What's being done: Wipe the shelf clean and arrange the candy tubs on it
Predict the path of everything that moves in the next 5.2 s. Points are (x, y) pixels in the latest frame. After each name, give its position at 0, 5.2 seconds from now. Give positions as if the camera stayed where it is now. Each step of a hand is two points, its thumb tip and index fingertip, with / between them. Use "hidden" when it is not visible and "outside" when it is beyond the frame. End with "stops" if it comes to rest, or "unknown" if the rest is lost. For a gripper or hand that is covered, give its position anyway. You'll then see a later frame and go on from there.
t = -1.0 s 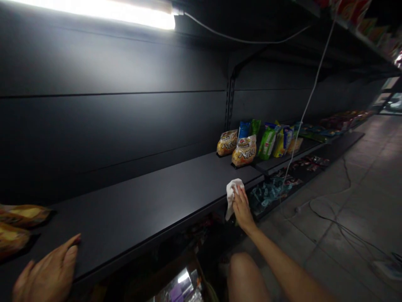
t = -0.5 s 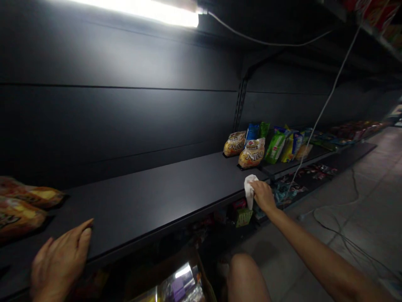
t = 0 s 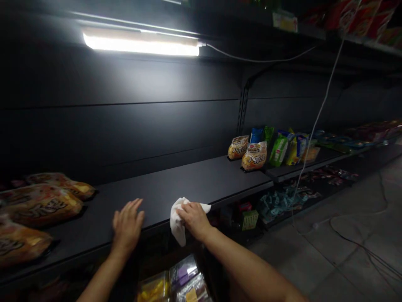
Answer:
white cleaning cloth: (182, 218) (105, 222)
left hand: (142, 213)/(142, 200) (121, 224)/(118, 212)

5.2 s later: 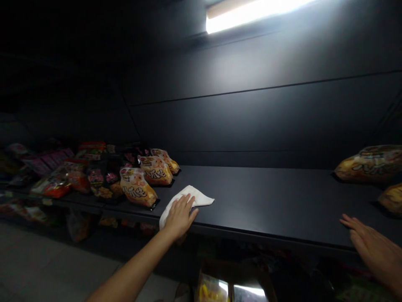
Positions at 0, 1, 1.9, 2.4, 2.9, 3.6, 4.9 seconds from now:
white cleaning cloth: (185, 202) (246, 177) (215, 198) (239, 219) (339, 224) (315, 177) (329, 200)
left hand: (196, 210)/(194, 197) (261, 179)/(255, 174) (225, 198)/(225, 192) (207, 197)/(207, 188) (200, 202)/(204, 194) (199, 204)/(203, 196) (204, 198)/(202, 190)

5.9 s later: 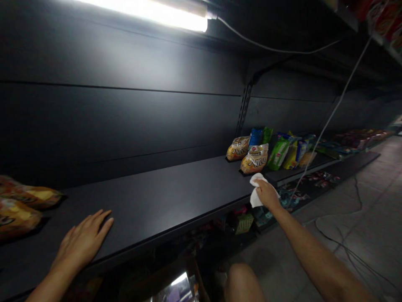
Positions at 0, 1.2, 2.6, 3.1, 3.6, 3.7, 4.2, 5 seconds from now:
white cleaning cloth: (259, 190) (226, 182) (237, 247) (241, 221) (229, 224) stops
right hand: (259, 189)/(253, 181) (220, 181)/(215, 175) (247, 235)/(239, 229) (240, 213)/(238, 210) (234, 236)/(231, 231) (237, 243)/(234, 238) (207, 283)/(201, 270) outside

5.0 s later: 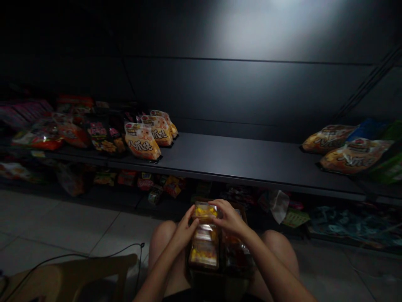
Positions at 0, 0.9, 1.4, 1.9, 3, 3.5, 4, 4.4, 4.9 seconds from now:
clear tub of yellow candy: (205, 212) (202, 196) (198, 181) (197, 152) (199, 128) stops
left hand: (198, 218)/(195, 206) (185, 195)/(185, 190) (184, 181)/(184, 176) (188, 157)/(186, 150) (196, 133)/(193, 126) (194, 136)/(193, 128) (194, 210)/(195, 201) (204, 246)/(201, 222) (197, 231)/(192, 213)
right hand: (214, 218)/(209, 204) (218, 199)/(217, 192) (212, 183)/(210, 176) (206, 160)/(207, 151) (203, 134)/(202, 128) (208, 136)/(209, 130) (219, 205)/(214, 202) (219, 245)/(210, 226) (216, 231)/(211, 217)

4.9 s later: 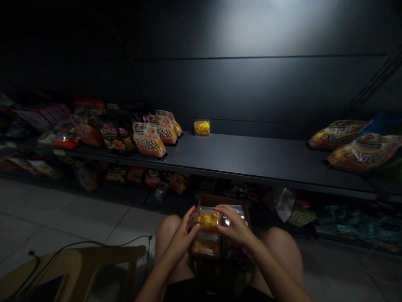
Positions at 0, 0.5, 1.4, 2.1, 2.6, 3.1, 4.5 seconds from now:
clear tub of yellow candy: (208, 221) (211, 214) (204, 193) (201, 152) (197, 138) stops
left hand: (199, 224)/(195, 207) (197, 213)/(197, 204) (191, 197)/(190, 192) (192, 161)/(190, 154) (195, 143)/(191, 138) (195, 141)/(190, 134) (199, 239)/(198, 222)
right hand: (217, 225)/(212, 211) (228, 199)/(225, 194) (221, 195)/(216, 192) (209, 162)/(210, 153) unknown

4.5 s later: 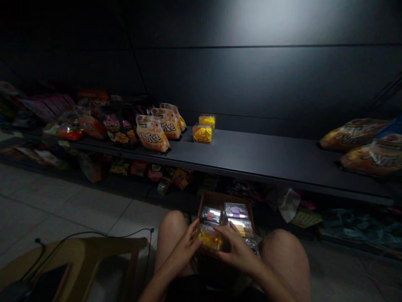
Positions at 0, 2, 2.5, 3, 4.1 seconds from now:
clear tub of yellow candy: (210, 238) (198, 170) (195, 148) stops
left hand: (201, 237)/(200, 219) (191, 176)/(188, 168) (192, 152)/(189, 147) (190, 152)/(183, 143) unknown
right hand: (219, 253)/(213, 228) (210, 181)/(212, 167) (203, 156)/(204, 146) (203, 158)/(207, 147) (252, 217)/(249, 208)

